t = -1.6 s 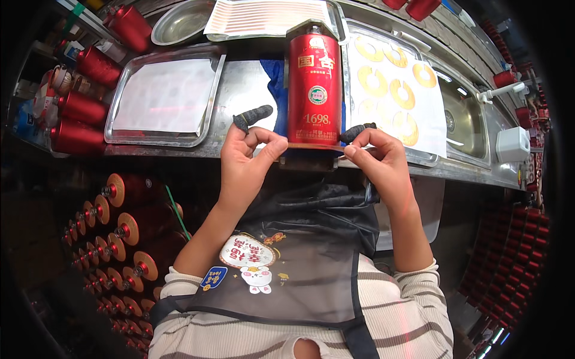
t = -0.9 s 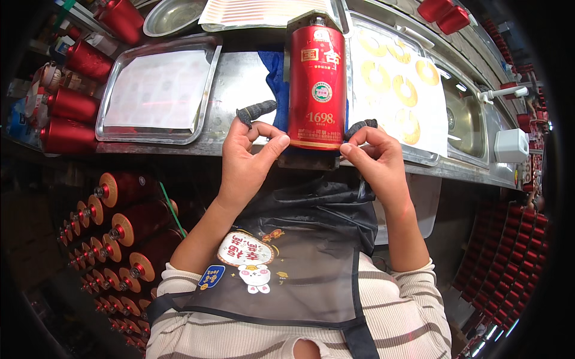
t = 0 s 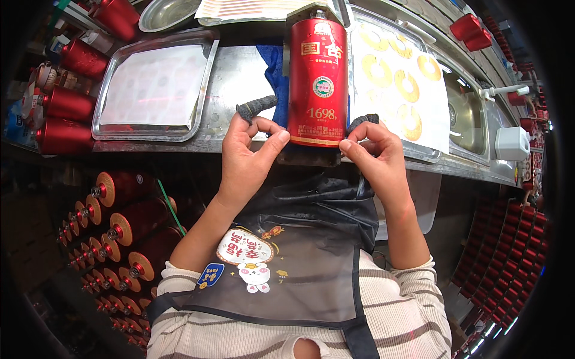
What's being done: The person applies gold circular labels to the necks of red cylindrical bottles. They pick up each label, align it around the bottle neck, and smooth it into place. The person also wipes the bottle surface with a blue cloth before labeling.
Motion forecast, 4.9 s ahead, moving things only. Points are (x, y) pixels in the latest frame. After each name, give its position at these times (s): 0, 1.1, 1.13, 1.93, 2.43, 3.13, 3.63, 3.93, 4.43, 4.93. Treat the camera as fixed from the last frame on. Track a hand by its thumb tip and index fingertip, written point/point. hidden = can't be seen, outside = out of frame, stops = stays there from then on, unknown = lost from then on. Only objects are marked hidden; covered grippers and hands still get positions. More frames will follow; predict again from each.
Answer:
thin gold decal strip: (315, 142) (319, 142) (321, 142) (333, 136) (329, 135) (332, 134) (317, 142) stops
left hand: (285, 132)/(272, 105) (280, 129)/(264, 99) (286, 130)/(269, 99) (330, 176)/(318, 150) (306, 165)/(290, 172) (329, 167)/(324, 153) (298, 160)/(289, 135) (290, 164)/(292, 145) (329, 151)/(334, 137) (293, 165)/(285, 141)
right hand: (341, 142)/(349, 148) (357, 136)/(356, 130) (353, 135)/(355, 130) (350, 137)/(360, 127) (347, 134)/(358, 125) (347, 137)/(351, 125) (349, 150)/(354, 150) (348, 143)/(356, 146) (349, 141)/(352, 144) (345, 146)/(349, 150)

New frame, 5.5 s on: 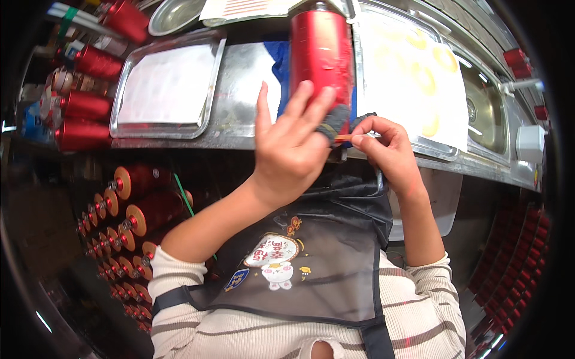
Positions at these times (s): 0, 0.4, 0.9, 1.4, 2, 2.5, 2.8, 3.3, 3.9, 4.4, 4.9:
thin gold decal strip: (342, 137) (320, 138) (320, 139) (319, 140) (316, 140) (313, 141) (327, 141) (328, 141) (326, 137) (317, 138) (333, 133)
left hand: (324, 141)/(330, 122) (295, 157)/(287, 138) (328, 148)/(335, 134) (296, 157)/(289, 136) (320, 148)/(330, 139) (300, 156)/(290, 127) (294, 159)/(290, 141) (298, 158)/(298, 144) (324, 148)/(332, 107) (321, 138)/(304, 91) (283, 15)/(276, 42)
right hand: (353, 137)/(355, 140) (351, 139)/(355, 143) (354, 137)/(356, 141) (352, 138)/(353, 143) (349, 133)/(349, 138) (339, 141)/(349, 130) (311, 135)/(347, 117) (322, 137)/(343, 117) (361, 156)/(360, 139) (348, 169)/(348, 154) (358, 146)/(381, 108)

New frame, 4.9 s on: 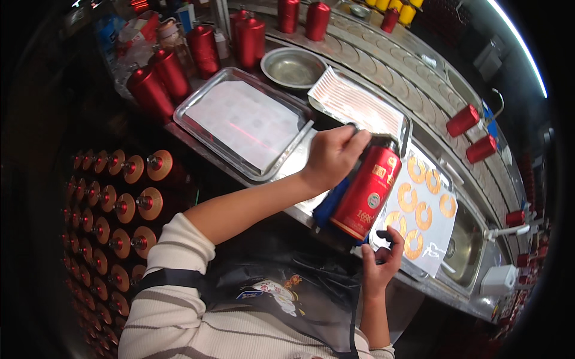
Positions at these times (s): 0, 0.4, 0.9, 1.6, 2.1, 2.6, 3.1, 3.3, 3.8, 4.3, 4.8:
red bottle with gold 1698 lettering: (367, 191) (361, 197) (241, 110) (205, 48) (221, 41) (239, 51) stops
plain red bottle: (251, 43) (251, 43) (251, 43) (238, 47) outside (355, 44) (318, 148) (311, 143) (314, 159) stops
left hand: (366, 141)/(349, 152) (385, 139)/(377, 139) (235, 64)/(232, 57) (192, 20)/(186, 20) (220, 12)/(206, 15) (241, 24)/(231, 23) (271, 45)/(266, 34) (315, 175)/(305, 112) (317, 187)/(297, 137) (254, 171)/(249, 156) (245, 160)/(250, 149)
right hand: (360, 245)/(386, 225) (339, 238)/(382, 202) (320, 162)/(317, 109) (225, 29)/(235, 26) outside outside/(390, 5) (332, 118)/(346, 119) (316, 124)/(332, 122) (323, 149)/(334, 142) (393, 187)/(396, 175) (375, 220)/(377, 213)

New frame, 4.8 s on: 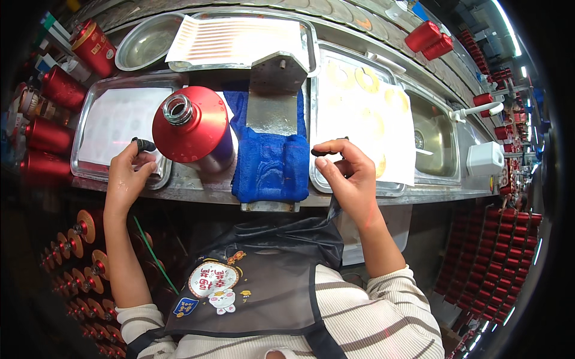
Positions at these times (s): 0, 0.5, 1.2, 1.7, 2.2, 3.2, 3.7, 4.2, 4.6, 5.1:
translucent white cover sheet: (121, 124) (130, 112) (328, 152) (433, 188) hidden hidden hidden hidden hidden hidden
gold-striped decal sheet: (238, 42) (238, 42) (238, 42) (238, 42) (238, 42) (238, 42) (238, 42) (235, 42) (239, 57) (239, 54)
left hand: (151, 163)/(150, 148) (101, 111)/(94, 112) unknown
right hand: (318, 162)/(318, 152) (328, 152)/(326, 143) (215, 83)/(255, 7) (433, 206)/(429, 208) (400, 229)/(396, 228) (402, 109)/(411, 114) (412, 95)/(417, 96) (265, 4)/outside (195, 29)/(178, 31) (196, 28)/(186, 35)

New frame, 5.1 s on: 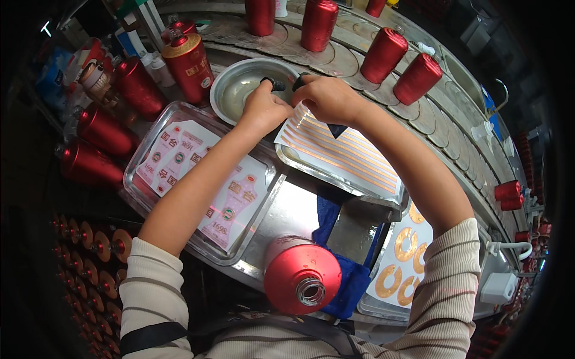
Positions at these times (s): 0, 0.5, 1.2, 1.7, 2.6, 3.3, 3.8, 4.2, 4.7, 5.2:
gold-striped decal sheet: (340, 151) (340, 153) (338, 154) (340, 152) (341, 150) (341, 150) (339, 151) (340, 151) (338, 135) (346, 127)
gold-striped decal sheet piece: hidden hidden hidden hidden (346, 113) (395, 128) (406, 138) (406, 134) (435, 141) (483, 159)
left hand: (291, 111)/(276, 92) (290, 110)/(282, 91) (293, 109)/(280, 96) (290, 111)/(281, 102) (287, 109)/(277, 98) (283, 111)/(275, 92) (291, 108)/(280, 100) (294, 113)/(281, 100) (284, 111)/(273, 99) (276, 106)/(267, 85)
right hand: (309, 105)/(295, 105) (304, 108)/(296, 103) (306, 112)/(304, 108) (309, 111)/(304, 107) (350, 123)/(347, 119) (407, 134)/(406, 129) (434, 143)/(432, 140) (433, 134)/(431, 131) (470, 148)/(470, 147) (523, 163)/(522, 160)

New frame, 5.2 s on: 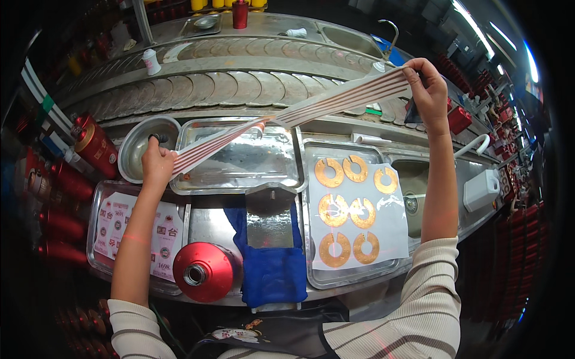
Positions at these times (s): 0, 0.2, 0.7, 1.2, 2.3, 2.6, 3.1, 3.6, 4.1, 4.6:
plain red bottle: (208, 271) (208, 271) (208, 271) (208, 271) (208, 271) (208, 271) (208, 271) (208, 271) (208, 271) (208, 249)
gold-striped decal sheet: (218, 144) (222, 140) (227, 163) (227, 166) (227, 161) (229, 156) (232, 158) (234, 157) (223, 162) (223, 162)
gold-striped decal sheet piece: (346, 96) (358, 95) (394, 93) (370, 76) (325, 115) stops
left hand: (171, 153)/(159, 139) (172, 151)/(162, 141) (171, 148)/(160, 138) (145, 145)/(139, 141) (162, 172)/(161, 162) (149, 196)/(147, 185) (172, 177)/(166, 178) (172, 165)/(163, 162) (149, 187)/(151, 172) (233, 272)/(185, 230)
right hand: (405, 69)/(404, 68) (423, 65)/(421, 64) (433, 56)/(432, 55) (388, 37)/(387, 33) (303, 153)/(283, 149) (302, 155)/(281, 149) (298, 148)/(293, 146) (288, 143)/(290, 146) (307, 131)/(306, 123) (347, 220)/(341, 214)

